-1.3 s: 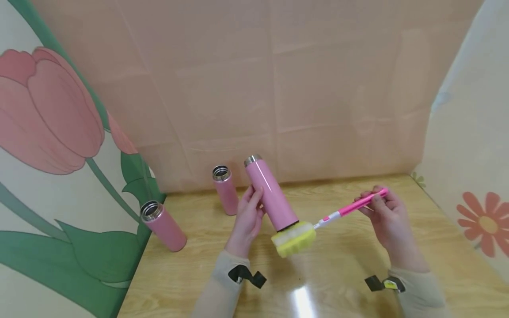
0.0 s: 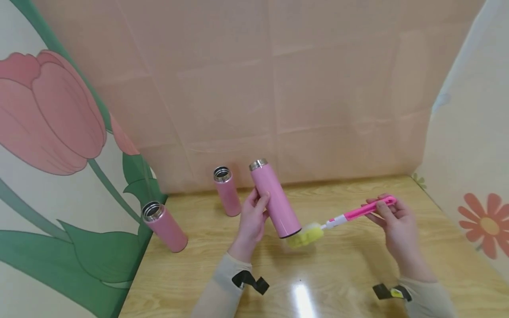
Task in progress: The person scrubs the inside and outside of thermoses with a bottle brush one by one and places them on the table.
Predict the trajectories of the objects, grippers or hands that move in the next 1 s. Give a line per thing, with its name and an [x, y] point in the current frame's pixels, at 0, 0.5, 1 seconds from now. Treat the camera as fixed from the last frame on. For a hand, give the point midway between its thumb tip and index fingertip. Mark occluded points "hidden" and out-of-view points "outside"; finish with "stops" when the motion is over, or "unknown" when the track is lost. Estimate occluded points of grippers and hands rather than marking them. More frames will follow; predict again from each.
pink bottle brush with yellow sponge head: [340, 219] [368, 198] hidden
left hand: [278, 187] [283, 197] unknown
right hand: [387, 200] [410, 204] unknown

